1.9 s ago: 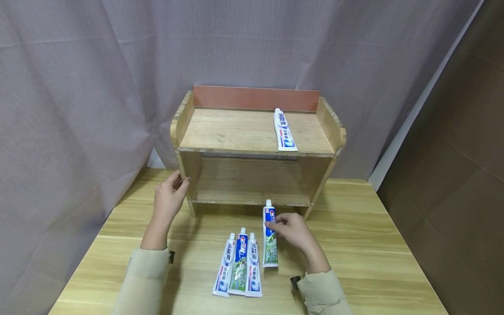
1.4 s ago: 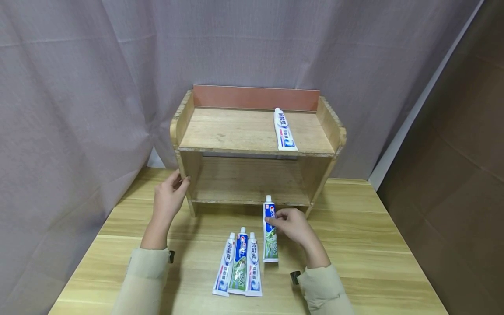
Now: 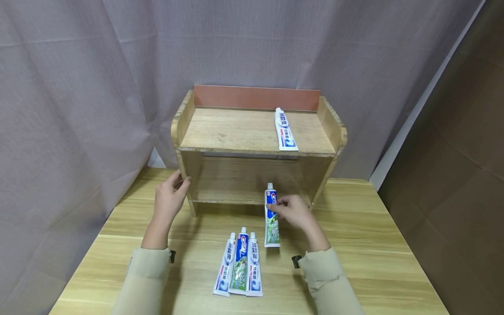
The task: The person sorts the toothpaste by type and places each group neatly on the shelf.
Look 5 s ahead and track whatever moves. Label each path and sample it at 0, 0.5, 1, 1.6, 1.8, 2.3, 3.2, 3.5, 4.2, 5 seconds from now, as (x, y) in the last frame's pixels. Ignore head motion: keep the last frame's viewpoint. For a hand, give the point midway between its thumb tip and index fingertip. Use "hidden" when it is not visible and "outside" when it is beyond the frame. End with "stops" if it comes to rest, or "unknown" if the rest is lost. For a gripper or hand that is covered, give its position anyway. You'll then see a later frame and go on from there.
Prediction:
blue and green toothpaste tube: (272, 216) (272, 206) (274, 199) (274, 197) (274, 196) (274, 194) (274, 187) stops
right hand: (280, 208) (281, 198) (283, 192) (282, 188) (282, 188) (281, 188) (282, 178) stops

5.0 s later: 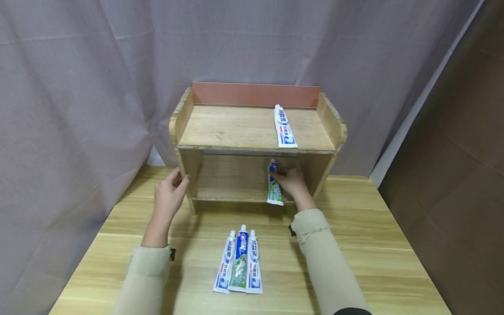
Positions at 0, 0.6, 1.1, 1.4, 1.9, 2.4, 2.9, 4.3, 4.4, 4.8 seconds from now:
right hand: (281, 174) (283, 173) (286, 173) (287, 173) (289, 176) (290, 184) (291, 194) (291, 202) (292, 203) (289, 208)

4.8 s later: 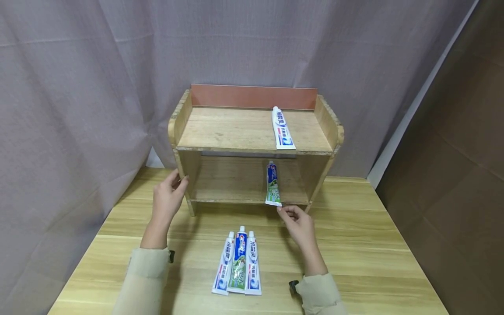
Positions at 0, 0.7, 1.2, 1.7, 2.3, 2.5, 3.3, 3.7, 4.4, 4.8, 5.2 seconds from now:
right hand: (288, 209) (279, 217) (270, 230) (265, 239) (262, 253) (262, 256) (262, 256) (264, 256) (263, 254) (262, 250) (263, 248)

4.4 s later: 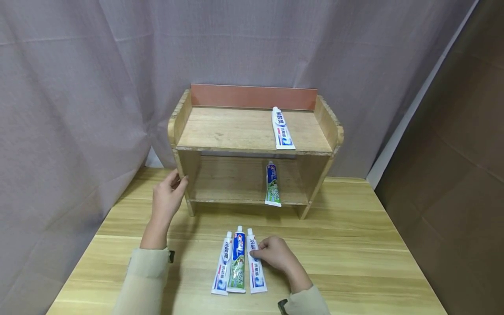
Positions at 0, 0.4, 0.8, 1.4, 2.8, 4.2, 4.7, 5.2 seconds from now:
white toothpaste tube: (255, 262) (255, 259) (256, 257) (256, 253) (255, 245) (250, 231) (249, 222) (249, 212)
right hand: (263, 254) (262, 250) (262, 248) (263, 244) (262, 236) (257, 222) (255, 213) (256, 203)

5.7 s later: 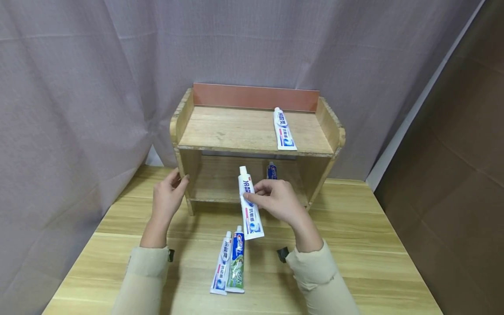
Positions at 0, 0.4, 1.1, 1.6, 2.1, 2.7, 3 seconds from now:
white toothpaste tube: (249, 203) (249, 196) (248, 185) (247, 178) (248, 165) (250, 132) (249, 126)
right hand: (257, 196) (256, 189) (255, 177) (255, 170) (255, 157) (258, 125) (258, 119)

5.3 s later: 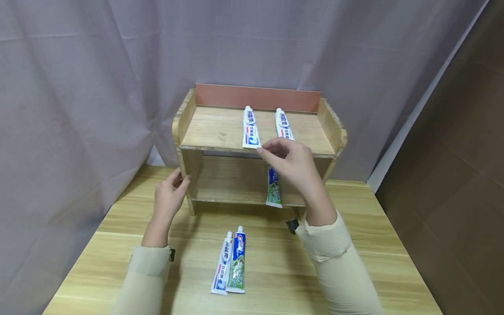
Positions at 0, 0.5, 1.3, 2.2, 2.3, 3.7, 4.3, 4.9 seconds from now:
right hand: (269, 151) (263, 188) (261, 216) (255, 243) (253, 245) (251, 255) (252, 255) (254, 252)

